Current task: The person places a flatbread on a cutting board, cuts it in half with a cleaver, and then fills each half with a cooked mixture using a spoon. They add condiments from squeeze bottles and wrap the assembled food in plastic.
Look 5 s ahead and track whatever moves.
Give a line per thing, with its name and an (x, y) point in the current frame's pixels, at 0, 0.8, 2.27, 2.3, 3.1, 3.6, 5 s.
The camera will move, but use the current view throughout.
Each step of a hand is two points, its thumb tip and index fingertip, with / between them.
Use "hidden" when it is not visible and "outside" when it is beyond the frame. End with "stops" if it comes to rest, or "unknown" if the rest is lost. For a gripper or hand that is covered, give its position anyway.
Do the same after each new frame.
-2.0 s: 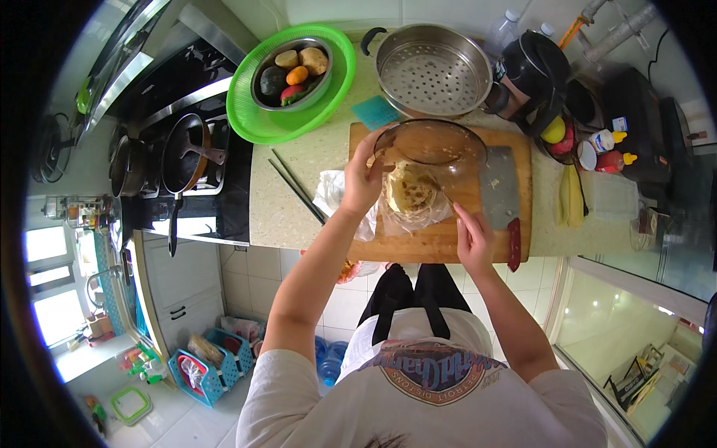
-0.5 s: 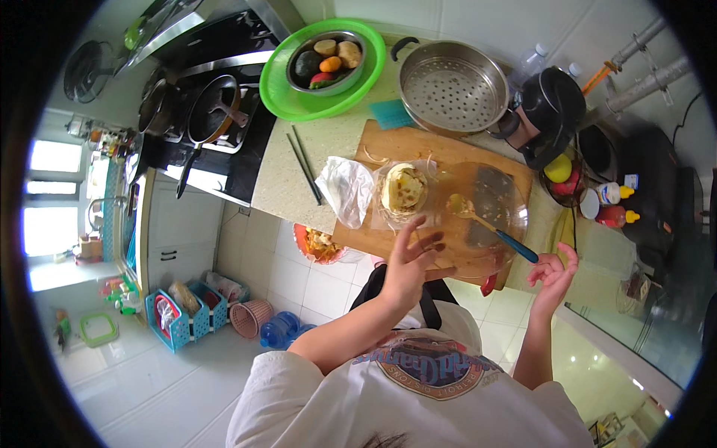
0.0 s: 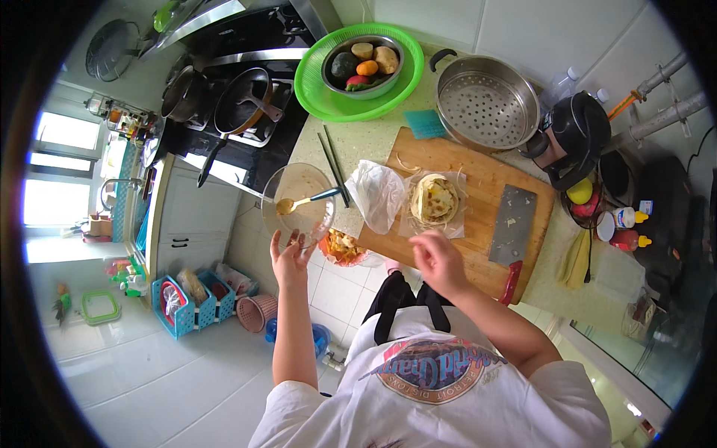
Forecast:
clear glass bowl: (298, 203) (299, 183) stops
gold spoon with blue handle: (307, 200) (299, 176) stops
red ketchup squeeze bottle: (626, 240) (626, 240) (651, 258) (656, 266) (491, 287) (485, 243) (528, 246)
small yellow nozzle cap: (649, 241) (649, 241) (665, 296) (667, 311) (500, 246) hidden (473, 254)
left hand: (297, 244)/(281, 230) (299, 211)/(281, 211) (344, 248)/(316, 225) (348, 247)/(321, 225) (510, 287)/(504, 245) (478, 261)/(458, 242) (476, 268)/(475, 248)
right hand: (419, 249)/(419, 242) (408, 250)/(402, 233) (645, 254)/(649, 263) (651, 266)/(655, 275) (468, 297)/(483, 254) (522, 268)/(475, 230) (557, 242)/(525, 220)

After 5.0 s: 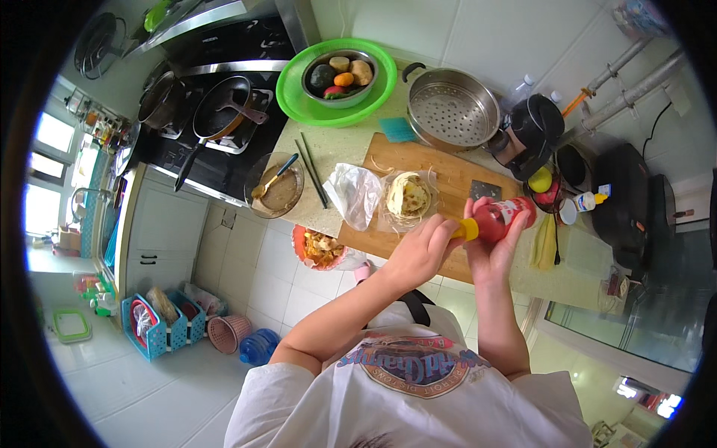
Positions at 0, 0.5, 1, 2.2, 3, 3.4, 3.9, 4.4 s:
red ketchup squeeze bottle: (502, 218) (492, 226) (472, 190) (429, 161) (432, 168) (455, 173) (495, 192) (546, 220)
small yellow nozzle cap: (453, 233) (439, 233) (401, 225) (373, 241) (368, 242) (369, 232) (454, 185) hidden
left hand: (457, 244)/(455, 224) (442, 243)/(436, 227) (395, 233)/(404, 237) (369, 255)/(375, 253) (365, 256)/(370, 254) (371, 251)/(371, 245) (441, 213)/(437, 204) (500, 246)/(513, 238)
right hand: (526, 214)/(495, 201) (504, 223)/(484, 216) (476, 196)/(472, 185) (419, 174)/(431, 155) (425, 177)/(435, 161) (464, 171)/(466, 160) (514, 189)/(484, 183) (536, 226)/(511, 217)

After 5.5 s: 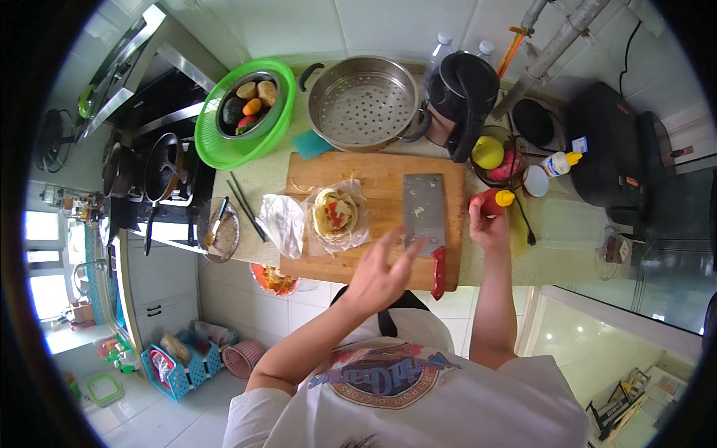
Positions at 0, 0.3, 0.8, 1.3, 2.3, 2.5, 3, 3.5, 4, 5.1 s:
white mayonnaise squeeze bottle: (557, 164) (557, 164) (561, 161) (467, 275) (398, 249) (399, 242) (383, 229) (346, 196) (350, 193) (337, 197)
small yellow nozzle cap: (580, 156) (580, 156) (584, 153) hidden hidden (325, 282) (310, 277) hidden hidden (298, 243)
round stuffed flatbread: (334, 214) (334, 214) (334, 214) (334, 214) (334, 214) (334, 214) (334, 214) (334, 214) (331, 215) (317, 219)
left hand: (403, 263)/(420, 239) (358, 254)/(358, 228) (327, 259)/(321, 234) (453, 307)/(452, 254) (375, 300)/(361, 288) (365, 279)/(358, 279) (342, 269)/(350, 258) (332, 244)/(317, 236) (336, 234)/(323, 226) (327, 231)/(319, 227)
right hand: (499, 197)/(483, 195) (533, 209)/(514, 218) (549, 159)/(565, 158) (464, 268)/(475, 236) (431, 231)/(411, 224) (422, 224)/(410, 216) (389, 224)/(391, 200) (329, 204)/(341, 178) (322, 204)/(329, 173) (320, 202)/(332, 177)

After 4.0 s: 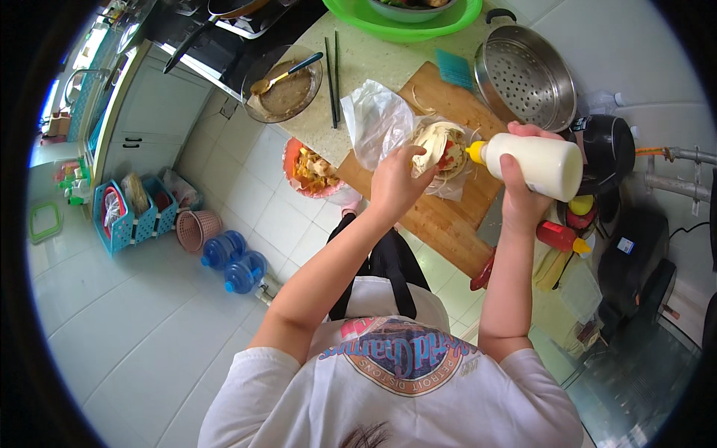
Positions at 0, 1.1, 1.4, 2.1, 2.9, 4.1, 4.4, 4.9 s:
white mayonnaise squeeze bottle: (531, 165) (489, 147) (492, 141) (517, 142) (504, 130) (506, 130) (506, 131) (499, 140)
small yellow nozzle cap: hidden (406, 159) (404, 162) (381, 159) (430, 221) (474, 112) (475, 112) (466, 119)
left hand: (435, 173)/(424, 155) (428, 163)/(418, 152) (426, 165)/(416, 154) (404, 164)/(402, 151) (438, 225)/(447, 219) (486, 143)/(489, 125) (486, 142)/(492, 125) (477, 151)/(486, 136)
right hand: (494, 149)/(519, 127) (471, 139)/(491, 124) (473, 132)/(491, 120) (518, 130)/(528, 119) (491, 119)/(509, 108) (484, 123)/(505, 105) (486, 121)/(506, 106) (477, 129)/(498, 115)

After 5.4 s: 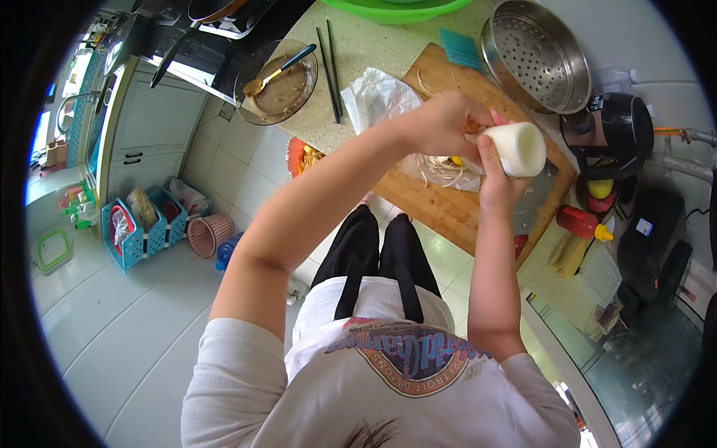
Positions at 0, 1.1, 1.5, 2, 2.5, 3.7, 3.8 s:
white mayonnaise squeeze bottle: (509, 150) (535, 132) (559, 159) (552, 199) (554, 223) (560, 252) (557, 256)
small yellow nozzle cap: (472, 127) (503, 108) (493, 141) (473, 198) (491, 226) hidden hidden
left hand: (480, 159)/(491, 140) (508, 138)/(522, 119) (472, 114)/(487, 95) (479, 224)/(483, 193) (509, 257)/(507, 230) (531, 302)/(548, 296) (533, 306)/(550, 299)
right hand: (483, 135)/(508, 119) (512, 112)/(536, 99) (600, 162)/(577, 140) (605, 211)/(584, 181) (607, 242)/(593, 215) (584, 254)/(568, 231) (582, 253)/(566, 231)

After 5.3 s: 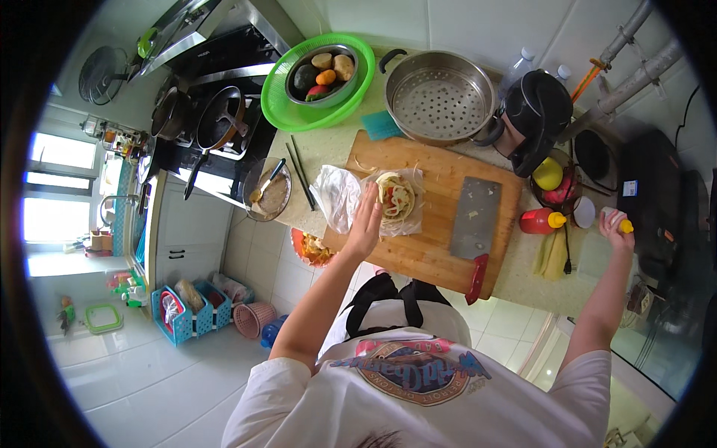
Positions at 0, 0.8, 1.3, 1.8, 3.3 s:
white plastic bag: (336, 196) (336, 196) (336, 196) (333, 191) (390, 195)
left hand: (378, 206)/(374, 185) (417, 218)/(397, 187) (393, 211)/(375, 185) (347, 216)/(341, 207) (414, 214)/(406, 183)
right hand: (626, 213)/(604, 211) (615, 215)/(596, 231) (619, 223)/(603, 232) (642, 281)/(638, 273) (427, 190)/(429, 185)

